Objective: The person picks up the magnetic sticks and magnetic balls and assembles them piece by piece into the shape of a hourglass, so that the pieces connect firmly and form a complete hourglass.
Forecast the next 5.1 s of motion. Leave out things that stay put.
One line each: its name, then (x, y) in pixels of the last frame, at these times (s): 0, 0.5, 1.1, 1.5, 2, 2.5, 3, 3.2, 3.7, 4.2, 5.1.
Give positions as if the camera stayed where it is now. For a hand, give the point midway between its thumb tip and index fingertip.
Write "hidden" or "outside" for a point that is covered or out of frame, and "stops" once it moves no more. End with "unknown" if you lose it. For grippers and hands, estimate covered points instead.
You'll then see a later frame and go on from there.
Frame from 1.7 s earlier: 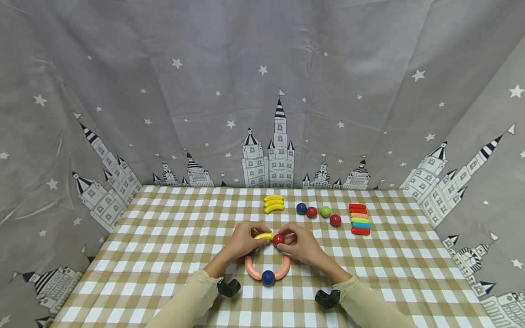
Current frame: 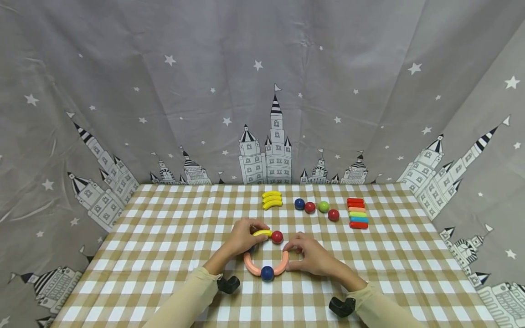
ring assembly of curved magnetic sticks and blue balls: (265, 254) (264, 254) (265, 254) (265, 254) (267, 254) (274, 257) (274, 258) (273, 258) (274, 257) (281, 257) (283, 255)
left hand: (259, 233) (259, 232) (259, 232) (259, 232) (259, 233) (259, 238) (263, 236) (268, 236) stops
right hand: (273, 258) (274, 258) (275, 254) (275, 252) (275, 246) (280, 237) (279, 240) (278, 240) (279, 241) (280, 238) (276, 235)

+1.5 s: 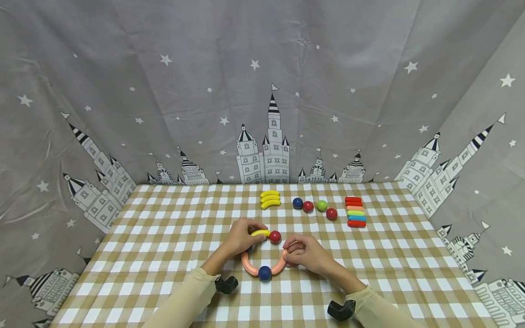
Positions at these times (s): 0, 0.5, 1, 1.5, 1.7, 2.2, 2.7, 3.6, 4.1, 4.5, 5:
ring assembly of curved magnetic sticks and blue balls: (263, 253) (265, 254) (272, 257) (272, 257) (272, 258) (273, 257) (279, 257) (281, 254) (281, 254) (281, 254) (282, 250)
left hand: (257, 232) (257, 233) (258, 238) (261, 236) (267, 235) (268, 236) (268, 236) (268, 235) (268, 235) stops
right hand: (273, 252) (273, 246) (278, 237) (278, 239) (277, 239) (277, 241) (278, 238) (274, 234) (279, 236) (285, 253) (288, 245)

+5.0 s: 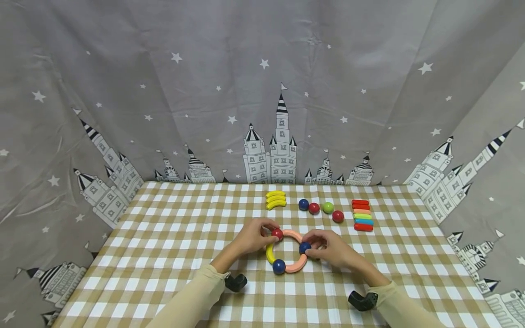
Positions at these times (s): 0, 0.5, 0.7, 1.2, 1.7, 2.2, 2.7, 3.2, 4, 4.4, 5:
ring assembly of curved magnetic sticks and blue balls: (287, 251) (292, 242) (291, 239) stops
short red magnetic stick: (363, 228) (363, 228) (363, 228) (363, 228) (363, 228) (363, 228) (365, 229) (366, 236) (353, 228) (333, 222) (309, 216)
right hand: (293, 246) (295, 227) (294, 223) (295, 222) (321, 221) (349, 224) (351, 228) (349, 235) (339, 227) (320, 220) (298, 214)

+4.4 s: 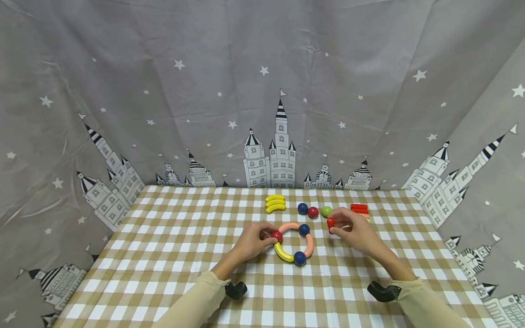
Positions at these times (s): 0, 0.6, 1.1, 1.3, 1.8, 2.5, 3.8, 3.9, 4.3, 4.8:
short red magnetic stick: (331, 225) (308, 219) stops
short light blue magnetic stick: (362, 225) (362, 225) (362, 225) (362, 225) (362, 225) (362, 226) (358, 229) (358, 229) (357, 230) (351, 228)
right hand: (319, 223) (297, 217) (295, 219) (294, 218) (303, 217) (344, 220) (344, 226) (344, 227) (343, 228) (338, 226)

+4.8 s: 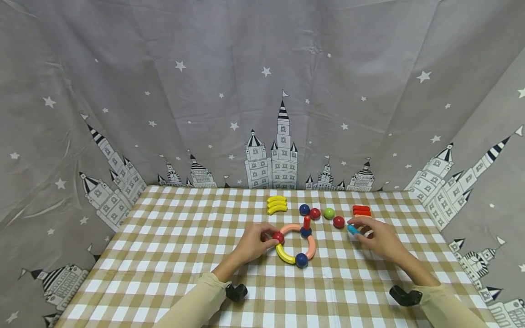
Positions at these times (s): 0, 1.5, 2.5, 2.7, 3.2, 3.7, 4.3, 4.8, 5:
red magnetic ball: (279, 238) (279, 237) (278, 238) (278, 238) (278, 237) (279, 237) (280, 249) (289, 265) (290, 264)
short red magnetic stick: (307, 222) (307, 222) (307, 222) (307, 222) (307, 222) (307, 222) (295, 219) (285, 227) (286, 227)
short light blue magnetic stick: (354, 231) (306, 245) (303, 250) (303, 250) (303, 250) (303, 250) (312, 243) (314, 239) (315, 239)
left hand: (270, 236) (270, 235) (270, 236) (270, 235) (270, 235) (270, 236) (270, 249) (275, 262) (271, 249)
right hand: (340, 228) (295, 244) (292, 248) (292, 248) (292, 250) (291, 255) (303, 250) (306, 244) (306, 244)

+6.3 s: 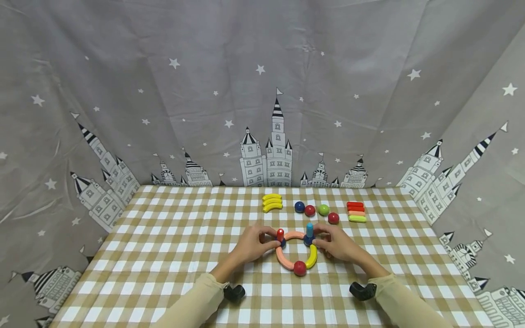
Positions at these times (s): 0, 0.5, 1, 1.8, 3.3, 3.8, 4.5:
right hand: (300, 236) (300, 237) (302, 234) (339, 221) stops

